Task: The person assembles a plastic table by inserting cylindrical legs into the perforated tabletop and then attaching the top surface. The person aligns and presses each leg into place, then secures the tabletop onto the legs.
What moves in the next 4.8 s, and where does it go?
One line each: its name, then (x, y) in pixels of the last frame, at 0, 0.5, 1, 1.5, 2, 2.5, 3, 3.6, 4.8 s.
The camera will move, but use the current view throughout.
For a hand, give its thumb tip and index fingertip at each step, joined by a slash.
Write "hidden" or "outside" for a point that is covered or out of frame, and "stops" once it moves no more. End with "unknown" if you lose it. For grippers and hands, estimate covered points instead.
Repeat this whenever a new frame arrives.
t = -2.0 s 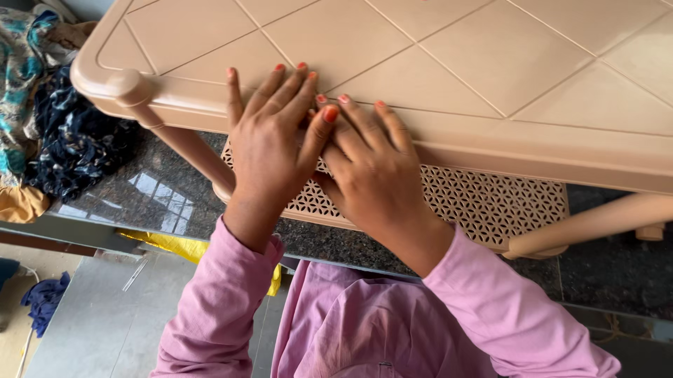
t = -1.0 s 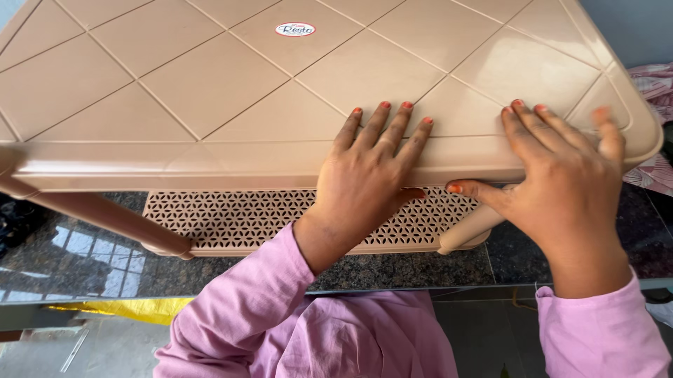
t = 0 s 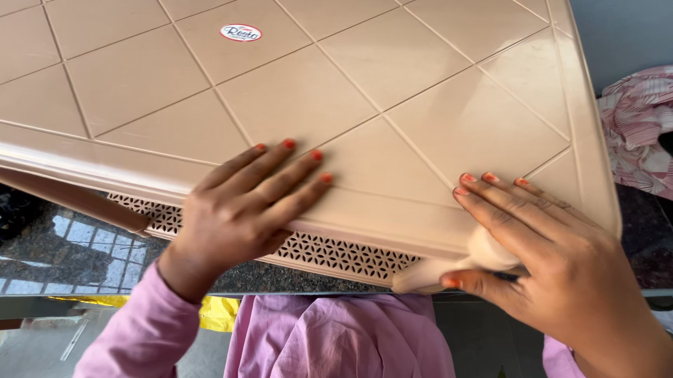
beige plastic table: (279, 105) (267, 117) (257, 119) (267, 118) (260, 127) (219, 129) (147, 129) (127, 145) (143, 143)
left hand: (302, 197)/(331, 169) (211, 226)/(219, 201) (262, 277)/(250, 205) (396, 313)/(394, 260) (289, 337)/(276, 288) (240, 338)/(212, 283) (155, 343)/(99, 275) outside/(235, 284) (280, 296)/(334, 190)
right hand: (444, 274)/(468, 189) (463, 351)/(432, 251) (495, 336)/(433, 255) (439, 327)/(428, 230) (374, 288)/(352, 267) (312, 307)/(299, 275) (180, 371)/(195, 283) outside/(199, 298) (330, 203)/(303, 108)

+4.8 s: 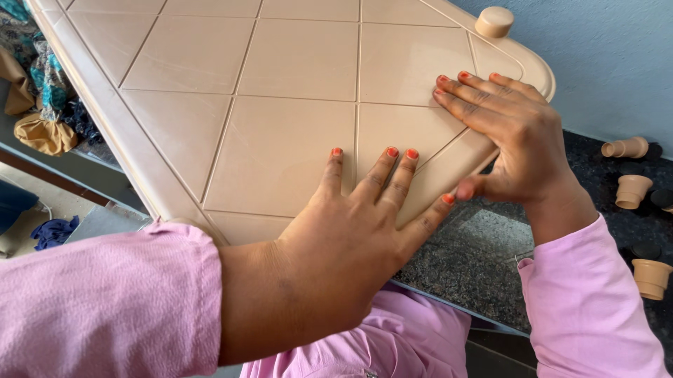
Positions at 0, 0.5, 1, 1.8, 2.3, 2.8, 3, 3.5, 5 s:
beige plastic table: (284, 94) (263, 106) (223, 115) (186, 124) (157, 141) (173, 138) (171, 138) (150, 154) (92, 156)
left hand: (361, 275)/(450, 189) (322, 282)/(415, 212) (253, 284)/(321, 209) (285, 294)/(344, 235) (278, 306)/(306, 241) (326, 296)/(342, 238) (307, 316)/(329, 264) (271, 356)/(293, 299) outside/(165, 314)
right hand: (444, 201)/(436, 95) (389, 192)/(413, 114) (319, 235)/(353, 140) (350, 232)/(367, 151) (302, 265)/(322, 193) (405, 277)/(369, 170) (391, 195)/(368, 129) (389, 159)/(324, 133) (278, 175)/(270, 161)

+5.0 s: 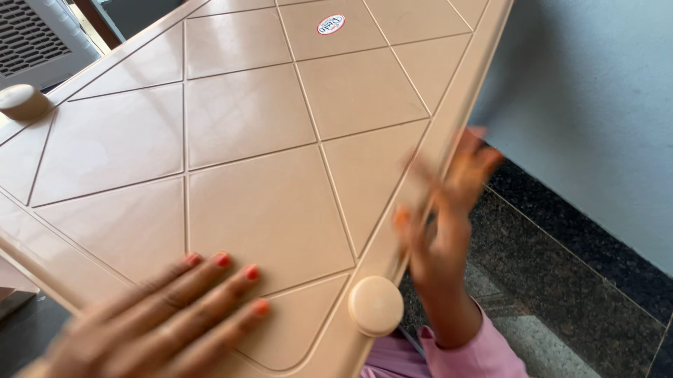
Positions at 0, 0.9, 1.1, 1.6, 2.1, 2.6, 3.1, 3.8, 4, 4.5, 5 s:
beige plastic table: (258, 131) (260, 137) (268, 132) (265, 121) (260, 114) (290, 124) (267, 135) (270, 153) (265, 151) (271, 129) (287, 137)
left hand: (222, 355)/(256, 292) (307, 359)/(331, 320) (243, 367)/(284, 342) (265, 345)/(294, 311) (236, 344)/(269, 315) outside/(192, 332) outside/(194, 313) (235, 330)/(244, 277) (229, 331)/(237, 282) (180, 318)/(199, 274) (163, 285)/(185, 253)
right hand: (394, 206)/(390, 189) (322, 342)/(327, 271) (285, 370)/(284, 301) (280, 342)/(265, 277) (298, 257)/(261, 221) (272, 295)/(239, 260) (272, 295)/(251, 223) (330, 282)/(303, 203) (337, 272)/(306, 205) (328, 282)/(285, 206) (277, 293)/(282, 214)

